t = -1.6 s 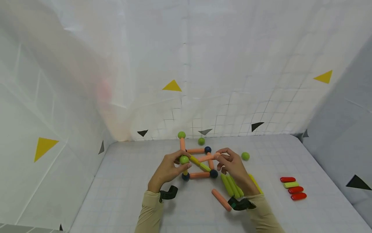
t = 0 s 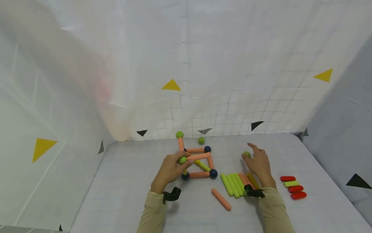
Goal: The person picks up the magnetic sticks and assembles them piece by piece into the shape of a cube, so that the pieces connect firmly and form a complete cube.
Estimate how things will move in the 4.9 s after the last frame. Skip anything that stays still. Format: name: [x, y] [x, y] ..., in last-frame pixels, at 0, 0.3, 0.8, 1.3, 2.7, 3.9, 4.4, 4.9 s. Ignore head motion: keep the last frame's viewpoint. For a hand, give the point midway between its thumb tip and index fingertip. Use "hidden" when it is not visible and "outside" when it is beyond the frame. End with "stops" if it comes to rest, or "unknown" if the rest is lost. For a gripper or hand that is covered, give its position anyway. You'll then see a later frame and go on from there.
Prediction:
green magnetic ball: [246, 155] [244, 156] [227, 152] [213, 155] stops
long orange magnetic stick: [221, 199] [221, 199] [221, 199] [221, 199] [220, 200] [213, 166] stops
right hand: [250, 150] [245, 156] [229, 150] [215, 155] [217, 191] [215, 161] [216, 171] [252, 162]

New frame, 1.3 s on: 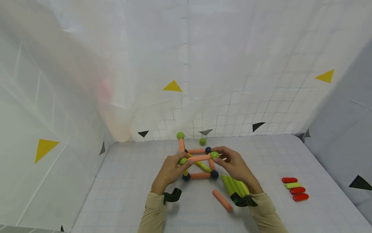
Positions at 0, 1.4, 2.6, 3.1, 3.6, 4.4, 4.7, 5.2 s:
long orange magnetic stick: [223, 201] [221, 201] [214, 167] stops
short red magnetic stick: [289, 180] [289, 180] [289, 180] [289, 180] [289, 180] [286, 180] [280, 171] [243, 168]
right hand: [216, 156] [218, 192] [217, 162] [217, 171] [253, 163] [287, 179] [282, 172] [245, 169]

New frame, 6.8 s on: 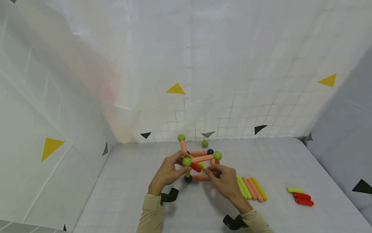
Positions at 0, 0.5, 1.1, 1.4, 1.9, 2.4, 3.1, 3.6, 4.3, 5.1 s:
long yellow magnetic stick: [259, 189] [259, 189] [261, 184] [240, 173] [211, 174] [208, 173] [208, 176] [208, 174] [206, 173] [204, 172]

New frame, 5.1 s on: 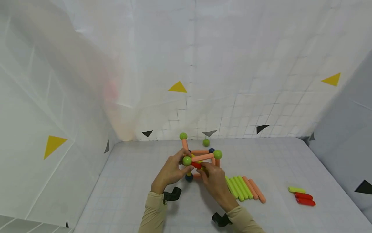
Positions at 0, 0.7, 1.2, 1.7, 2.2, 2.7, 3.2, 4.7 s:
long orange magnetic stick: [203, 157] [203, 157] [202, 157] [200, 158] [195, 158] [194, 157] [192, 154] [189, 154]
green magnetic ball: [218, 154] [217, 154] [218, 155] [215, 160] [205, 171] [198, 171] [200, 171] [191, 170]
long orange magnetic stick: [218, 163] [217, 166] [218, 166] [214, 171] [202, 181] [196, 181] hidden hidden
short red magnetic stick: [196, 165] [196, 165] [196, 165] [191, 164] [189, 158] [190, 156] [189, 156] hidden
long yellow magnetic stick: [206, 171] [207, 171] [208, 171] [203, 173] [195, 174] [192, 172] hidden hidden
long lime magnetic stick: [231, 188] [231, 188] [231, 188] [231, 188] [231, 188] [231, 188] [228, 202] [218, 169]
left hand: [197, 163] [196, 160] [193, 173] [190, 175] [189, 163] [187, 154] [209, 165] [201, 174]
right hand: [203, 167] [220, 166] [219, 173] [216, 182] [205, 189] [199, 188] [224, 185] [223, 163]

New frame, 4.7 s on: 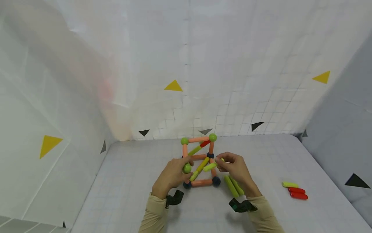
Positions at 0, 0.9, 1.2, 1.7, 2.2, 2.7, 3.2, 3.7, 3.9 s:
long lime magnetic stick: [213, 165] [198, 163] stops
right hand: [219, 160] [208, 161] [208, 162] [209, 164] [215, 158] [220, 137] [206, 140] [204, 146] [206, 146]

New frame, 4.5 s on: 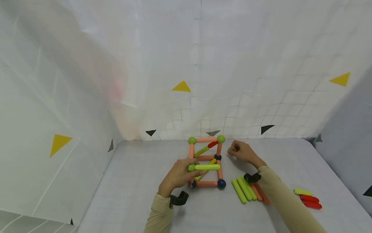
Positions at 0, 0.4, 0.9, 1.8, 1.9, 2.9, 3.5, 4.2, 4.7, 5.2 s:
green magnetic ball: [232, 149] [237, 156] [225, 166] [225, 168] [225, 169] [225, 170] [224, 167] [225, 166] [226, 162] [226, 162]
long lime magnetic stick: [239, 192] [239, 192] [239, 192] [239, 192] [239, 192] [228, 178] [222, 177] [223, 177] [224, 173] [224, 173]
left hand: [206, 173] [206, 173] [206, 173] [207, 172] [206, 172] [206, 173] [206, 172] [204, 169] [203, 166] [203, 166]
right hand: [234, 152] [238, 156] [225, 166] [225, 169] [230, 171] [231, 182] [225, 174] [225, 182] [246, 172] [300, 190]

